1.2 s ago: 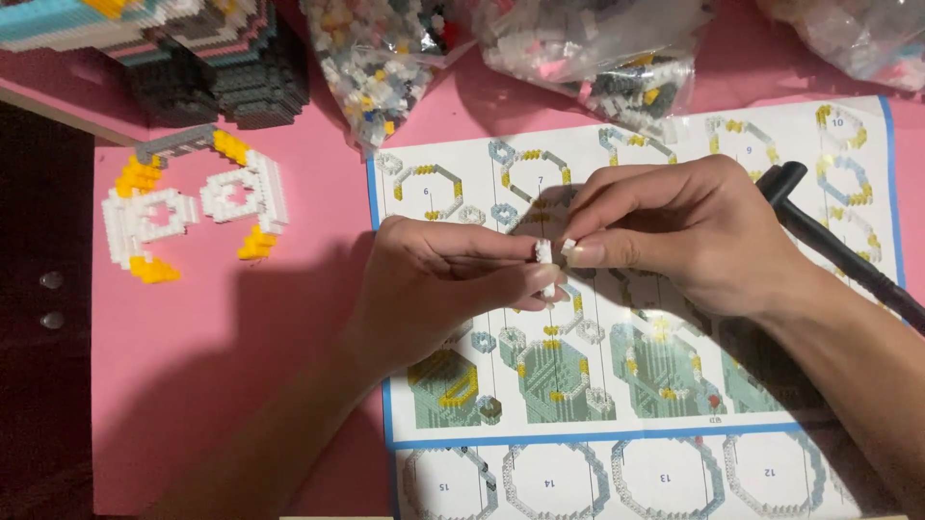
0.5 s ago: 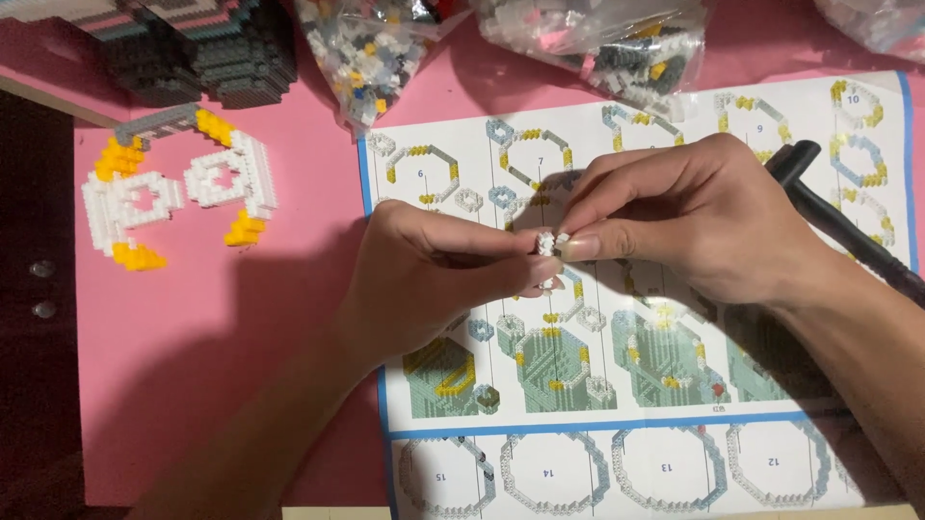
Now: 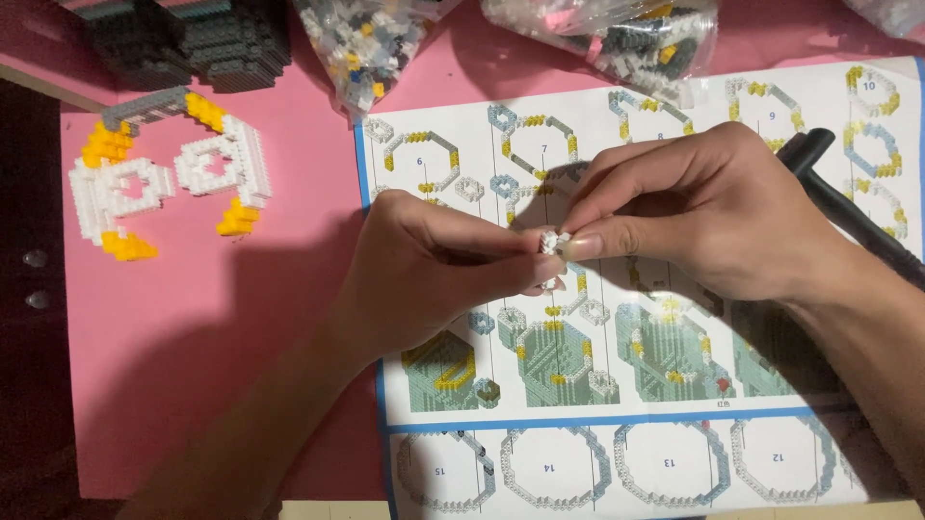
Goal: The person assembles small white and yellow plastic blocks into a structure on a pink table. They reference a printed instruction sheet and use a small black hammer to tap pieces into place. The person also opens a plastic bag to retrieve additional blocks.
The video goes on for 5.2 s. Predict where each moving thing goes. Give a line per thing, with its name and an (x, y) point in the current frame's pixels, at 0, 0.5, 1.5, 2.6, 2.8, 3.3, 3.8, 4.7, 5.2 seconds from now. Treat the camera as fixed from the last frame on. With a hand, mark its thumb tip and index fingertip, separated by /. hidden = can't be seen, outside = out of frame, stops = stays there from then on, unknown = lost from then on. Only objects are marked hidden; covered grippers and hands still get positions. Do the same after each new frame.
left hand: (545, 268)/(543, 240) (544, 272)/(546, 243) (542, 269)/(544, 250) (540, 267)/(542, 240) (541, 270)/(543, 239) (545, 267)/(545, 234) (545, 267)/(544, 242) (543, 272)/(547, 271) (543, 275)/(543, 267)
right hand: (574, 253)/(560, 235) (572, 256)/(564, 241) (560, 261)/(558, 251) (565, 270)/(569, 253) (565, 267)/(572, 257) (572, 254)/(572, 236) (570, 255)/(572, 243) (566, 265)/(574, 259) (562, 265)/(570, 262)

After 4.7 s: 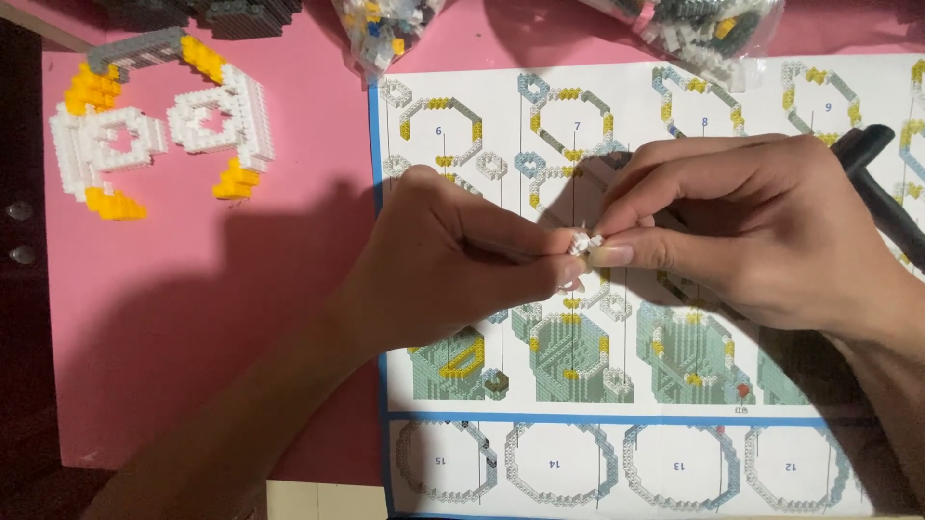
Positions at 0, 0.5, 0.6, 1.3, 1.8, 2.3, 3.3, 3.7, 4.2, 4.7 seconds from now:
white block strip: (577, 256) (576, 259) (577, 258) (586, 271) (597, 295) (567, 316) (567, 316) (588, 297) (616, 272) (602, 269)
small black hammer: (887, 212) (887, 212) (887, 212) (887, 212) (881, 274) (700, 341) (924, 255) (899, 234) (869, 254) (870, 251)
left hand: (571, 262)/(575, 261) (569, 265)/(570, 257) (571, 266)/(568, 259) (587, 275)/(599, 254) (603, 272)/(592, 267) (577, 244)/(578, 155) (603, 268)/(595, 253) (577, 280)/(552, 259) (604, 277)/(623, 237) (600, 268)/(627, 220)
right hand: (597, 256)/(605, 250) (592, 256)/(602, 253) (592, 258)/(605, 254) (915, 262)/outside outside (763, 428)/(772, 386) outside outside (900, 311)/(920, 301) (898, 316)/(922, 295)

